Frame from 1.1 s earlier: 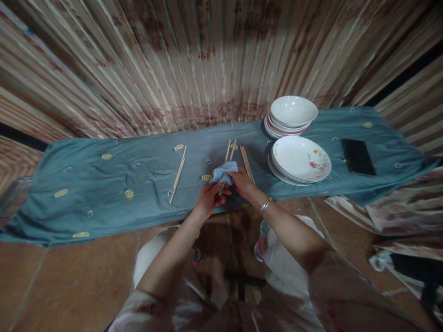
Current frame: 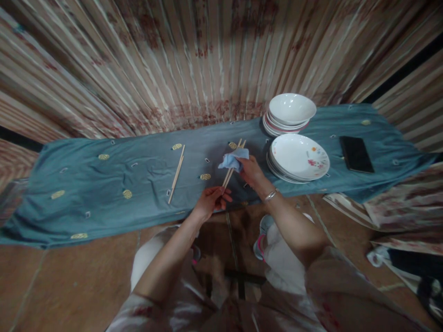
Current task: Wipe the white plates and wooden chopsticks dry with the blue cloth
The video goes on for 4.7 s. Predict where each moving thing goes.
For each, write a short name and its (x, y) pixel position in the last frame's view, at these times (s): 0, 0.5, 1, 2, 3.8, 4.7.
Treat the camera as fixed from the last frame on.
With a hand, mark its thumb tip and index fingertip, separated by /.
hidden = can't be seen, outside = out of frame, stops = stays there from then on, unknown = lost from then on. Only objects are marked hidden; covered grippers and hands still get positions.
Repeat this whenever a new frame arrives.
light blue cloth: hidden (232, 162) (220, 173) (225, 168) (229, 165) (224, 176)
pair of wooden chopsticks: (231, 169) (231, 169) (225, 162) (228, 163) (232, 164) (223, 164)
left hand: (229, 187)/(229, 193) (228, 186)/(229, 192) (224, 181)/(225, 188) (228, 184)/(227, 191) (230, 184)/(230, 193) (212, 174)/(210, 175)

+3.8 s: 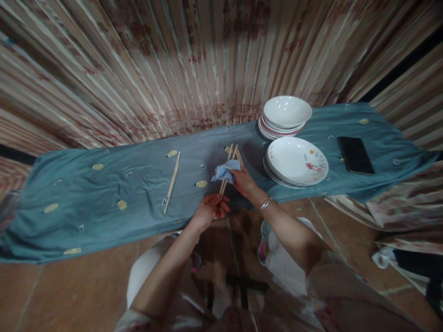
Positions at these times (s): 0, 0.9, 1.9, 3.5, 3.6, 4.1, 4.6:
light blue cloth: (226, 172) (221, 183) (217, 199) (251, 193) (251, 192) stops
pair of wooden chopsticks: (228, 172) (218, 172) (200, 186) (228, 176) (230, 172) (237, 168) (239, 167)
left hand: (226, 193)/(228, 201) (208, 183)/(207, 183) (209, 182)/(209, 187) (235, 177)/(229, 187) (236, 175)/(232, 184) (240, 173)/(236, 171) (238, 174)/(240, 168)
right hand: (225, 168)/(225, 169) (217, 181)/(218, 182) (208, 198)/(213, 203) (245, 192)/(243, 196) (245, 191)/(244, 197) (244, 187)/(241, 196) (242, 186)/(241, 195)

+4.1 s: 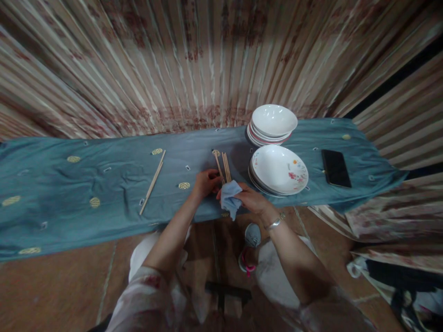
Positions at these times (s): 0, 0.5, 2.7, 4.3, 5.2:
light blue cloth: (230, 197) (229, 196) hidden (194, 179) (197, 176)
pair of wooden chopsticks: (153, 183) (153, 183) (154, 181) (178, 170) (194, 177)
left hand: (224, 178)/(221, 175) (223, 178)/(226, 172) (154, 192)/(153, 183) (181, 190)/(180, 191) (191, 196)/(189, 200)

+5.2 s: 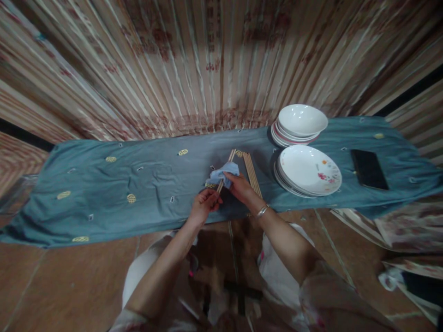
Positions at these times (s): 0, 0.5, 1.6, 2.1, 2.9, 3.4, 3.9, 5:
light blue cloth: (224, 174) (234, 165) (221, 176) (218, 178) (220, 178) (218, 181) (225, 176) (226, 177)
left hand: (222, 193)/(218, 197) (223, 194)/(219, 199) (213, 185)/(213, 190) (217, 185)/(213, 191) (218, 185)/(216, 189) (218, 187)/(216, 191) (222, 189)/(220, 194) (221, 190)/(220, 195)
right hand: (222, 172)/(223, 173) (234, 160)/(233, 160) (219, 174)/(216, 176) (214, 184)/(213, 181) (217, 182)/(212, 174) (217, 179)/(213, 178) (225, 173)/(223, 173) (225, 172)/(224, 174)

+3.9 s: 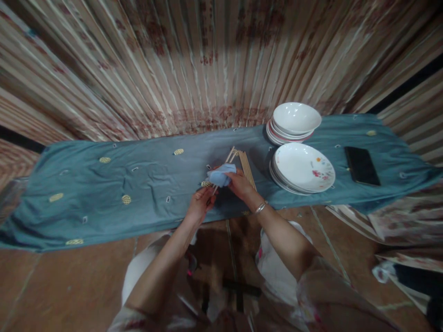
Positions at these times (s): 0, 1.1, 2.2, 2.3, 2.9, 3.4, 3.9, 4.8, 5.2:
light blue cloth: (221, 175) (222, 176) (239, 161) (237, 161) (237, 160) (209, 185) (225, 167) (212, 182) (214, 182)
pair of wooden chopsticks: (222, 172) (223, 173) (226, 179) (226, 179) (223, 179) (214, 173) (214, 187) (215, 176) (216, 174)
left hand: (218, 188)/(216, 193) (217, 189)/(216, 194) (220, 193)/(218, 198) (219, 193)/(218, 198) (216, 191)/(217, 197) (207, 187)/(208, 196) (211, 193)/(216, 201) (209, 190)/(214, 199) (210, 190)/(215, 197)
right hand: (220, 172)/(218, 173) (220, 171)/(220, 173) (240, 158)/(238, 155) (239, 157)/(238, 155) (239, 156)/(239, 154) (210, 184)/(208, 182) (225, 162)/(222, 160) (211, 177)/(208, 179) (212, 183)/(212, 180)

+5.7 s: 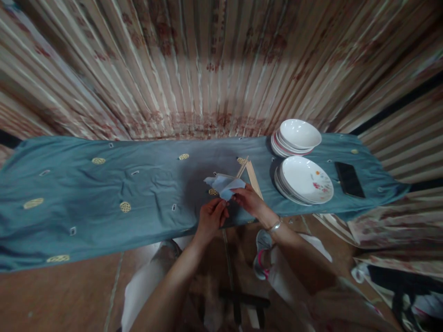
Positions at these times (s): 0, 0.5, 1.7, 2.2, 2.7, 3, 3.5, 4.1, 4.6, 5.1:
light blue cloth: (225, 184) (225, 187) (236, 178) (251, 177) (230, 194) (232, 192) (239, 181) (246, 177) (238, 184) (255, 171)
pair of wooden chopsticks: (234, 182) (233, 184) (234, 194) (240, 198) (239, 188) (241, 187) (241, 189) (243, 191) (242, 187) (242, 196)
left hand: (229, 199)/(229, 206) (228, 200)/(229, 208) (228, 207)/(227, 213) (233, 208)/(232, 215) (233, 201)/(233, 209) (234, 203)/(231, 208) (234, 204)/(232, 210) stops
right hand: (230, 190)/(233, 187) (231, 189)/(233, 189) (242, 179)/(243, 178) (255, 177)/(255, 176) (235, 195)/(233, 194) (236, 192)/(237, 192) (245, 182)/(244, 182) (252, 177)/(251, 176) (243, 184)/(243, 184) (260, 171)/(259, 170)

